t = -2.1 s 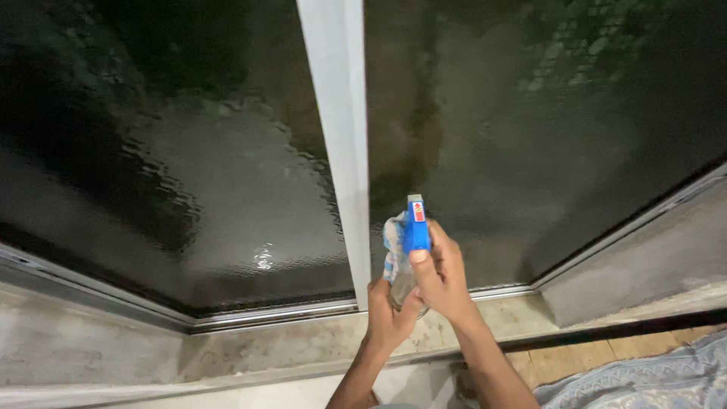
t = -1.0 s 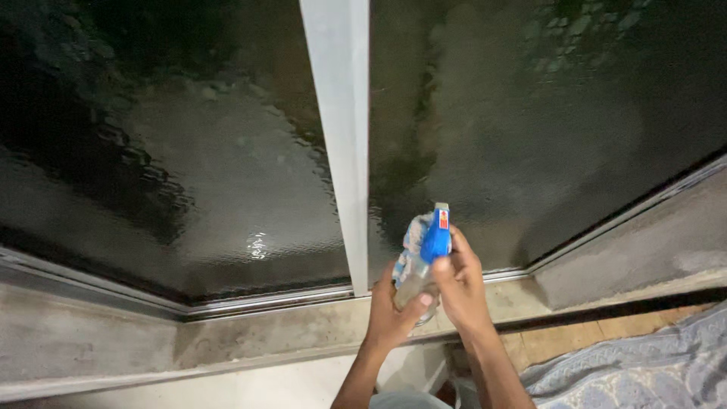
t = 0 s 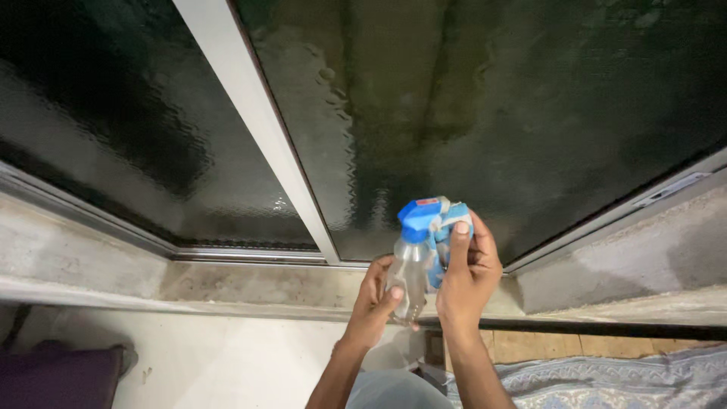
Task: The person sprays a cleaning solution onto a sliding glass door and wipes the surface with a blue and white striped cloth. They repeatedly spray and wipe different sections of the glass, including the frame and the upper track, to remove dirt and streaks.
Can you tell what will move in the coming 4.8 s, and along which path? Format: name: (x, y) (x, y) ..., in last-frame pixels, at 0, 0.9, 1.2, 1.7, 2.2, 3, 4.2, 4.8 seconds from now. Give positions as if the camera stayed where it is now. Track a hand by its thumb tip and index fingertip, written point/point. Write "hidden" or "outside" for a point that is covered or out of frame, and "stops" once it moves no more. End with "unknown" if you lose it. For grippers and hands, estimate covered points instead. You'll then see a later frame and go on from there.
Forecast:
clear spray bottle with blue trigger head: (410, 261) (351, 254) (340, 255) (336, 265) (334, 294) (365, 281) (359, 268) (373, 289)
blue and white striped cloth: (448, 236) (502, 171) (434, 168) (420, 191) (548, 154) (514, 170) (427, 208) (431, 237)
left hand: (399, 286)/(402, 257) (344, 280)/(340, 244) (323, 279)/(329, 241) (326, 287)/(327, 244) (345, 308)/(344, 263) (378, 310)/(371, 273) (361, 274)/(350, 255) (374, 285)/(368, 262)
right hand: (459, 226)/(455, 210) (496, 179)/(547, 179) (380, 171)/(413, 142) (361, 204)/(381, 168) (483, 163)/(543, 118) (434, 180)/(462, 127) (408, 213)/(416, 196) (416, 243)/(424, 226)

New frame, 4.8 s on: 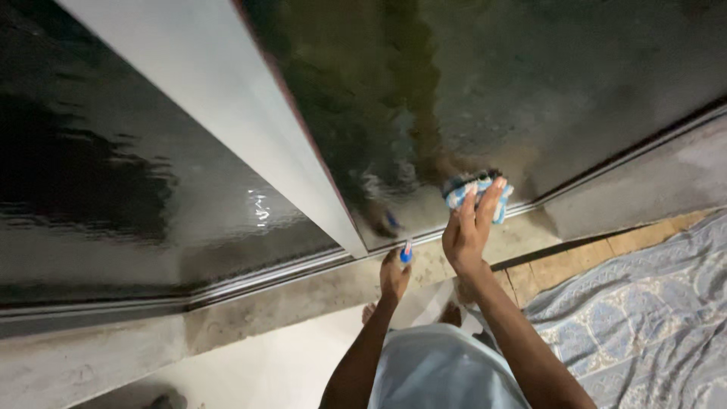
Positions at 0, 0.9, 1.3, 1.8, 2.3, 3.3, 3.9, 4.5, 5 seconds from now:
clear spray bottle with blue trigger head: (403, 260) (405, 275) stops
blue and white striped cloth: (478, 197) (377, 205) (397, 213) (520, 201) (629, 191) outside outside (662, 217) outside
left hand: (413, 258)/(402, 237) (306, 260)/(268, 221) (386, 295)/(340, 248) (507, 255)/(506, 227) (637, 226)/(687, 199) outside outside (644, 261)/(714, 231) outside
right hand: (462, 207)/(471, 187) (339, 216)/(332, 199) (339, 226)/(338, 203) (447, 194)/(467, 168) (552, 191)/(571, 160) (674, 117)/outside outside (580, 212)/(649, 192) outside

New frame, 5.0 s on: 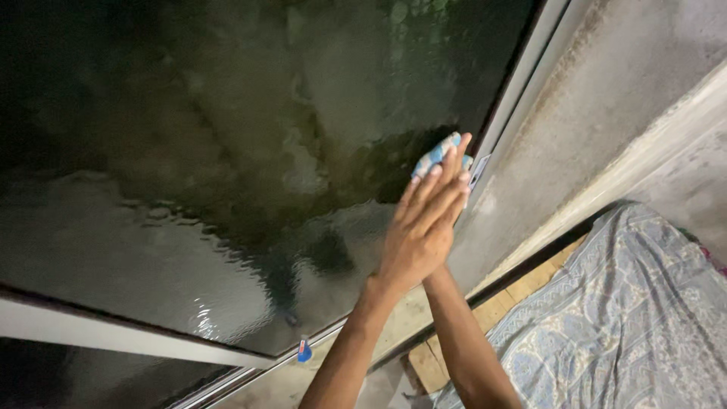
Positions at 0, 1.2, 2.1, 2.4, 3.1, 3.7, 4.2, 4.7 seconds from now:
blue and white striped cloth: (443, 159) (443, 157) (458, 124) (451, 153) (464, 74) outside outside (272, 51)
left hand: (445, 212)/(464, 186) (465, 201)/(465, 174) (483, 182)/(489, 146) (473, 205)/(479, 173) (481, 188)/(480, 142) (486, 2)/outside (354, 82)/outside (233, 12)/outside
right hand: (409, 186)/(434, 159) (448, 160)/(455, 146) (470, 131)/(480, 121) (460, 145)/(469, 136) (467, 76)/(493, 49) outside outside (259, 58)/outside

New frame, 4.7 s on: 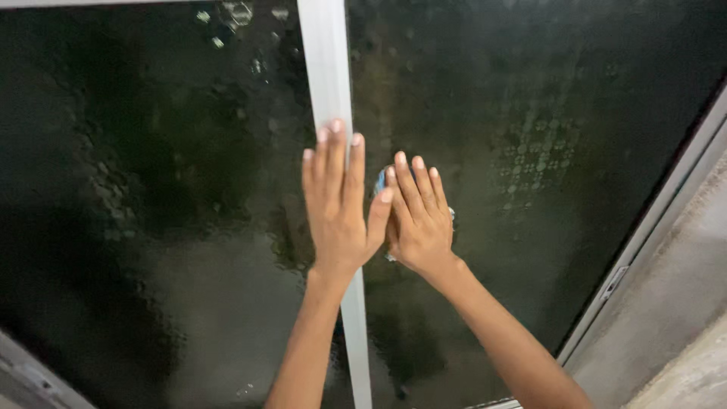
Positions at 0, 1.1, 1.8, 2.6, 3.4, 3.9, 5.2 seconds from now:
blue and white striped cloth: (398, 202) (522, 64) (393, 23) (465, 48) (612, 54) (589, 114) (429, 16)
left hand: (386, 187)/(354, 137) (394, 181)/(357, 121) (400, 185)/(364, 123) (441, 146)/(407, 85) (393, 117)/(348, 66) (393, 115)/(345, 67) (381, 154)/(337, 98)
right hand: (389, 204)/(393, 167) (528, 52)/outside (390, 38)/outside (467, 41)/outside (618, 38)/outside (588, 111)/(629, 67) (427, 7)/outside

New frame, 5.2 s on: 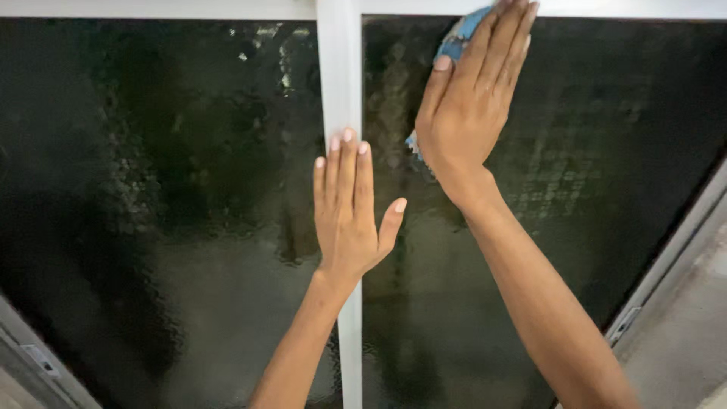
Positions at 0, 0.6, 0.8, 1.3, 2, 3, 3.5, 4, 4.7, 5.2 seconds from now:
blue and white striped cloth: (452, 68) (410, 137) hidden hidden hidden (461, 156) (388, 233) (428, 230) (558, 215) (547, 230)
left hand: (402, 197)/(361, 145) (425, 211)/(396, 145) (419, 207)/(385, 142) (434, 199)/(402, 144) (654, 192)/(651, 133) (512, 178)/(519, 143) (412, 279)/(391, 251) (461, 266)/(440, 238) (572, 246)/(575, 220) (593, 239)/(609, 214)
right hand: (449, 60)/(492, 10) (401, 149)/(419, 105) (390, 174)/(397, 137) (395, 163)/(403, 123) (585, 156)/(638, 115) (439, 170)/(472, 137) (382, 242)/(387, 214) (424, 236)/(436, 208) (548, 221)/(584, 194) (541, 238)/(579, 212)

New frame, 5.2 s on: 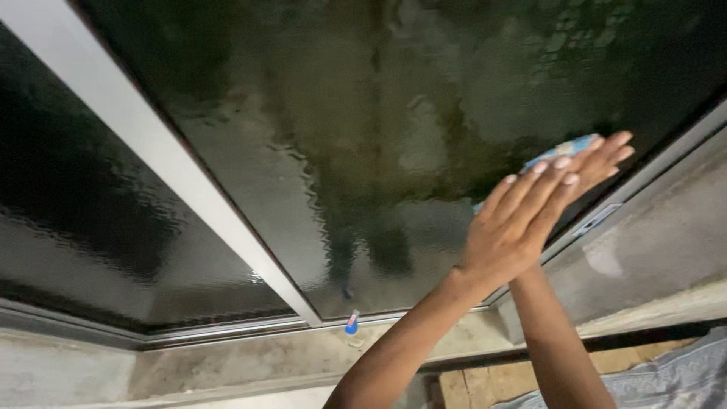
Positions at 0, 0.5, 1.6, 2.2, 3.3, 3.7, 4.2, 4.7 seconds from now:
blue and white striped cloth: (551, 161) (386, 188) (436, 230) (544, 204) (365, 272) (364, 286) (436, 285) (499, 282)
left hand: (593, 170)/(632, 147) (400, 234)/(394, 206) (459, 267)/(452, 242) (559, 226)/(576, 204) (385, 323)/(348, 299) (397, 330)/(360, 308) (467, 322)/(434, 299) (505, 291)/(516, 288)
right hand: (541, 172)/(598, 142) (375, 200)/(406, 174) (428, 239)/(452, 219) (530, 206)/(564, 189) (357, 282)/(364, 269) (353, 297)/(359, 288) (444, 286)/(458, 281) (490, 295)/(499, 280)

